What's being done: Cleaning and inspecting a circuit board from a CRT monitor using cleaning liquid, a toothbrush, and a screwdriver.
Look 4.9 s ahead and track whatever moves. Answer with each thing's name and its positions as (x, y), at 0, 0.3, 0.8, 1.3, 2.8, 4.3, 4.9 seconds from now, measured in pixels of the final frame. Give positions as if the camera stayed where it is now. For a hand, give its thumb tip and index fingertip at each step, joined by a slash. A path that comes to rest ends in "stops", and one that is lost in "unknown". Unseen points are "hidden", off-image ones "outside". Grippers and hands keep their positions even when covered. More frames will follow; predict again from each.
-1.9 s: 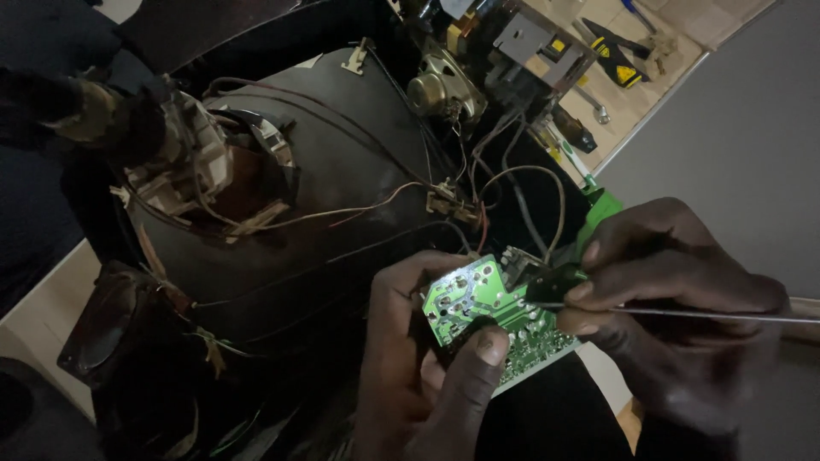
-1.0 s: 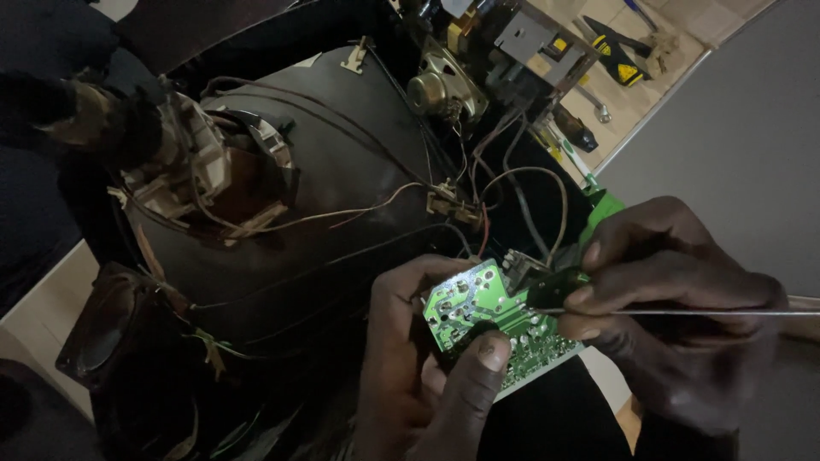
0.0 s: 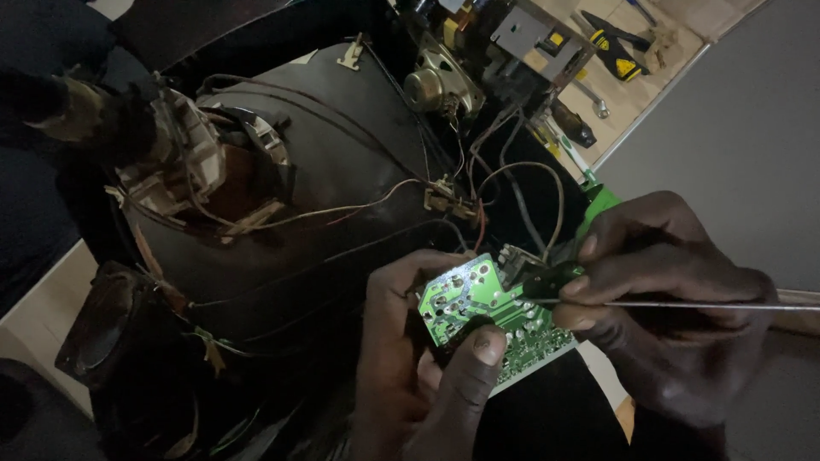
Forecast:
green circuit board: (504, 318) (502, 316) (497, 317) (483, 326) (480, 323) (489, 319) (489, 318)
thin metal screwdriver: (671, 305) (662, 301) (651, 297) (644, 301) (645, 334) (644, 327) (645, 325)
left hand: (497, 332)/(467, 264) (491, 327)/(468, 262) (478, 324)/(463, 263) (460, 330)/(451, 256) (459, 341)/(449, 257) (473, 352)/(462, 261) (474, 348)/(457, 262)
right hand: (566, 317)/(578, 297) (563, 313)/(576, 294) (560, 305)/(577, 291) (567, 306)/(576, 288) (550, 337)/(559, 310) (559, 334)/(551, 315) (556, 341)/(554, 317)

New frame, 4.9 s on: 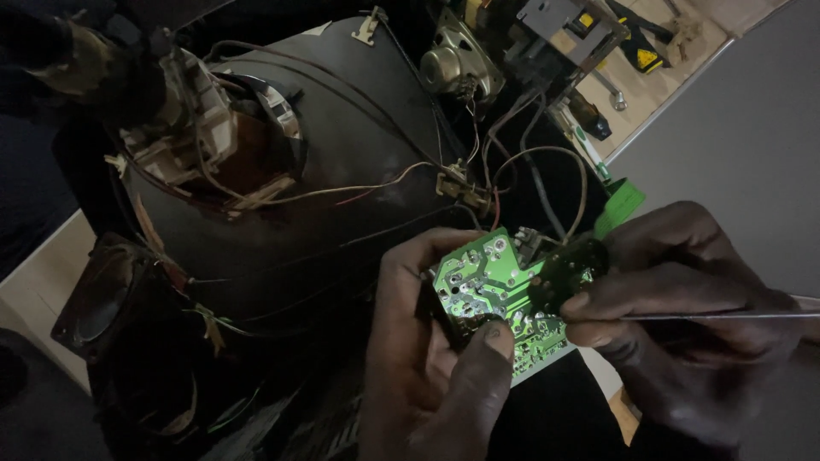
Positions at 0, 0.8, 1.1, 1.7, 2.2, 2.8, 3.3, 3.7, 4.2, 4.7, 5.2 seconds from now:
green circuit board: (519, 301) (525, 306) (522, 309) (525, 306) (525, 306) (535, 307) (541, 309) stops
thin metal screwdriver: (676, 316) (677, 333) (668, 326) (666, 326) (715, 308) (734, 305) (754, 278) (739, 290) stops
left hand: (505, 331)/(484, 242) (508, 359)/(494, 243) (511, 356)/(497, 252) (513, 352)/(500, 250) (509, 355)/(499, 252) (509, 351)/(499, 254) (508, 346)/(497, 253) (508, 343)/(493, 255) (520, 338)/(492, 255) stops
right hand: (577, 330)/(578, 305) (569, 336)/(579, 306) (558, 334)/(563, 308) (560, 332)/(565, 317) (618, 314)/(601, 298) (662, 300)/(700, 280) (671, 264)/(724, 261) (649, 286)/(700, 274) (646, 286)/(695, 279) stops

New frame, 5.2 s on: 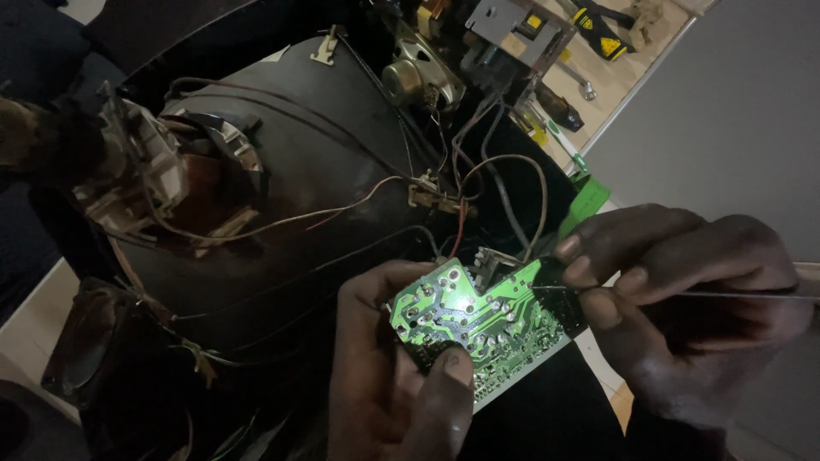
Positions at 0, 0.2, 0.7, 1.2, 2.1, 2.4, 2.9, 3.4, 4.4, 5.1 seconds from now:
thin metal screwdriver: (679, 293) (676, 293) (679, 289) (676, 288) (676, 289) (675, 291) (676, 288) (686, 283) stops
right hand: (594, 293)/(633, 283) (599, 298)/(638, 279) (597, 293)/(635, 282) (596, 292)/(634, 279) (595, 294)/(637, 280) (592, 299)/(630, 283) (596, 288)/(638, 282) (607, 286)/(647, 270) (598, 281)/(633, 274) (599, 285)/(636, 275)

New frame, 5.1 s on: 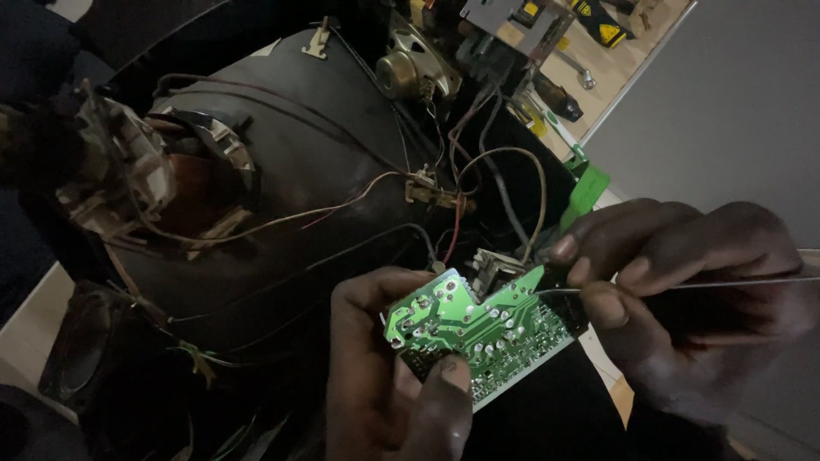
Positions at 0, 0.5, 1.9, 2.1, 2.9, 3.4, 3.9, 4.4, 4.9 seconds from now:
thin metal screwdriver: (682, 286) (680, 286) (670, 317) (671, 316) (668, 330) (660, 361) (658, 358) (669, 342) (702, 324)
right hand: (598, 288)/(636, 278) (593, 287)/(629, 279) (589, 304)/(623, 309) (584, 302)/(621, 305) (584, 303)/(615, 315) (578, 323)/(610, 331) (575, 320)/(609, 330) (587, 310)/(624, 324) (628, 323)/(675, 306)

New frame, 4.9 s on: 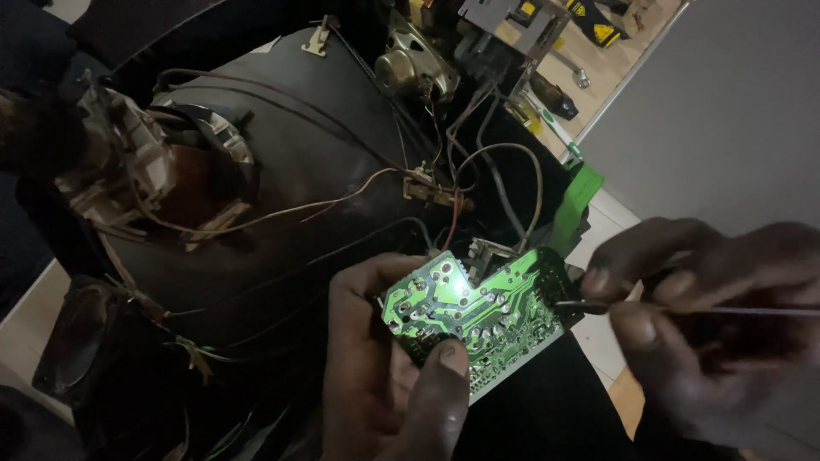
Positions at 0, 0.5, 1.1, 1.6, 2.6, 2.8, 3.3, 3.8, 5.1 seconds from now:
thin metal screwdriver: (697, 309) (667, 335) (672, 345) (670, 336) (668, 337) (668, 338) (669, 346) (663, 341) (653, 346)
right hand: (625, 311)/(670, 291) (577, 330)/(616, 344) (578, 326)/(617, 336) (574, 322)/(614, 340) (573, 328)/(617, 339) (575, 330)/(618, 338) (577, 343)/(617, 335) (577, 331)/(616, 335) (577, 331)/(610, 345)

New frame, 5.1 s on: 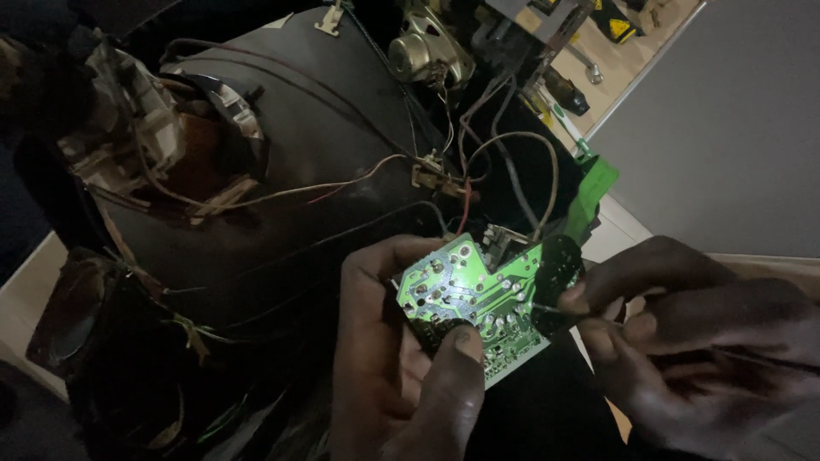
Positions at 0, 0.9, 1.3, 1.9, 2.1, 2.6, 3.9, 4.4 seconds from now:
thin metal screwdriver: (674, 342) (680, 332) (682, 324) (681, 323) (680, 317) (679, 313) (683, 293) (681, 286)
right hand: (593, 324)/(629, 339) (598, 336)/(631, 327) (606, 334)/(637, 321) (602, 323)/(644, 315) (604, 324)/(640, 311) (609, 325)/(641, 310) (601, 318)/(646, 302) (602, 317)/(647, 298)

